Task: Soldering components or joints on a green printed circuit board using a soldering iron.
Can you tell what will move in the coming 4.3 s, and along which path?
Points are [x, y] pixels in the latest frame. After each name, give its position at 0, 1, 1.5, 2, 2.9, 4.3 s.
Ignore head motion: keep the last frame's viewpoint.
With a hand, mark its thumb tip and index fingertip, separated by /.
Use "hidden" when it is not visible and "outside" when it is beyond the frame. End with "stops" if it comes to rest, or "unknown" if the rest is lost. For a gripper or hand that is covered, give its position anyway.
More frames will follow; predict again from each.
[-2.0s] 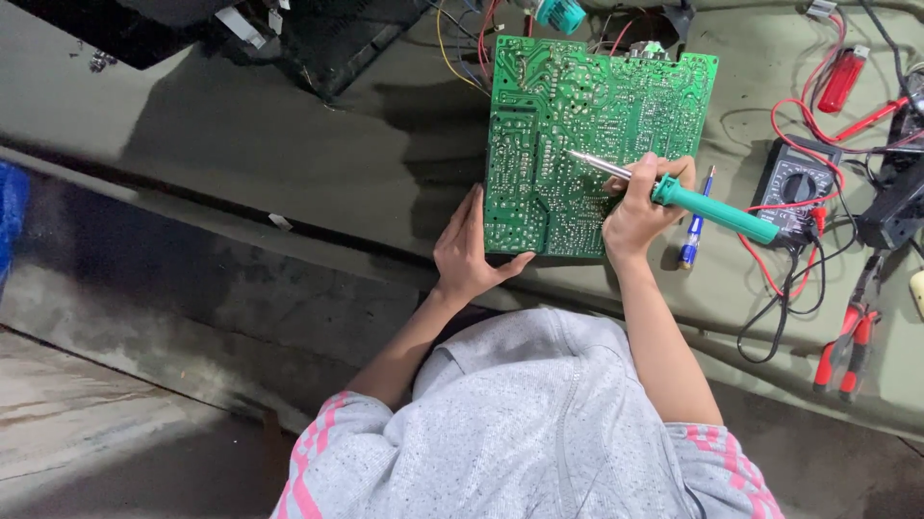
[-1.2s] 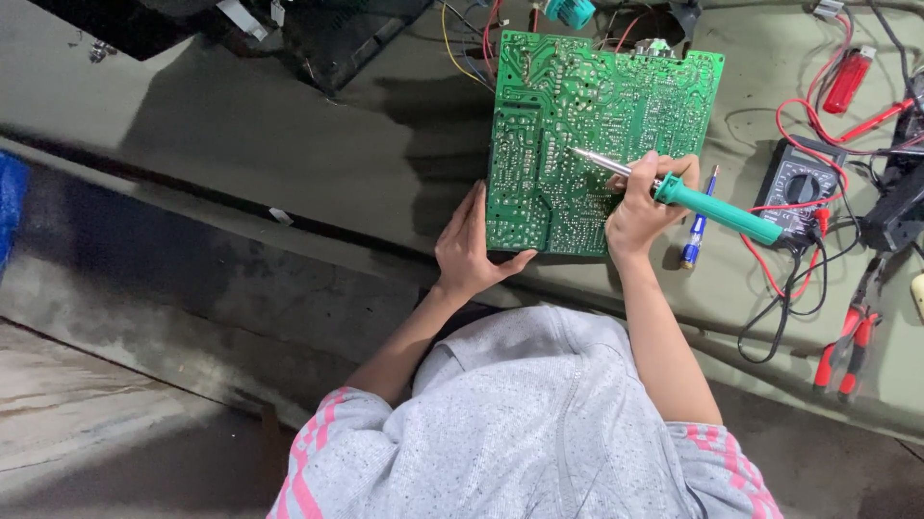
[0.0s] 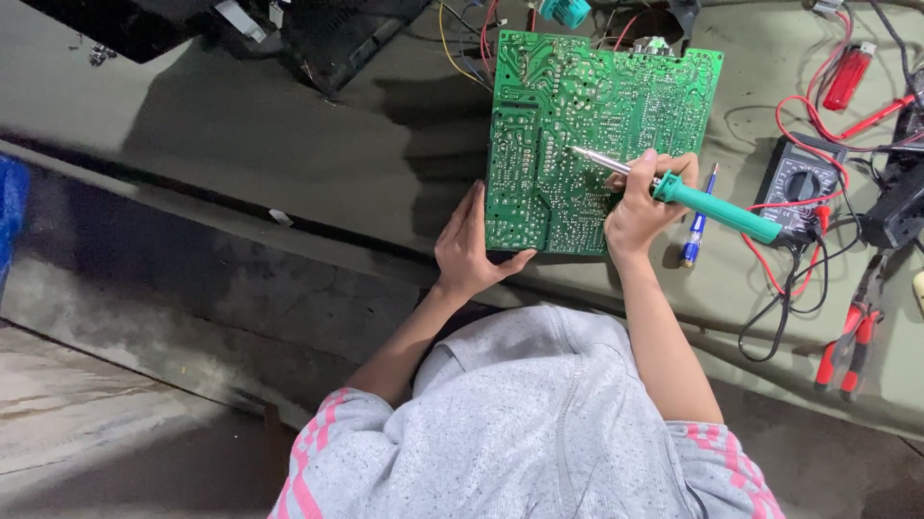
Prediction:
soldering iron with teal handle: [679, 192] [696, 217] [695, 228] [664, 215] [650, 156] [643, 166]
right hand: [651, 150]/[653, 172] [680, 183]/[666, 211] [679, 197]/[660, 221] [619, 186]/[632, 205] [606, 117]/[613, 142] [604, 126]/[610, 150]

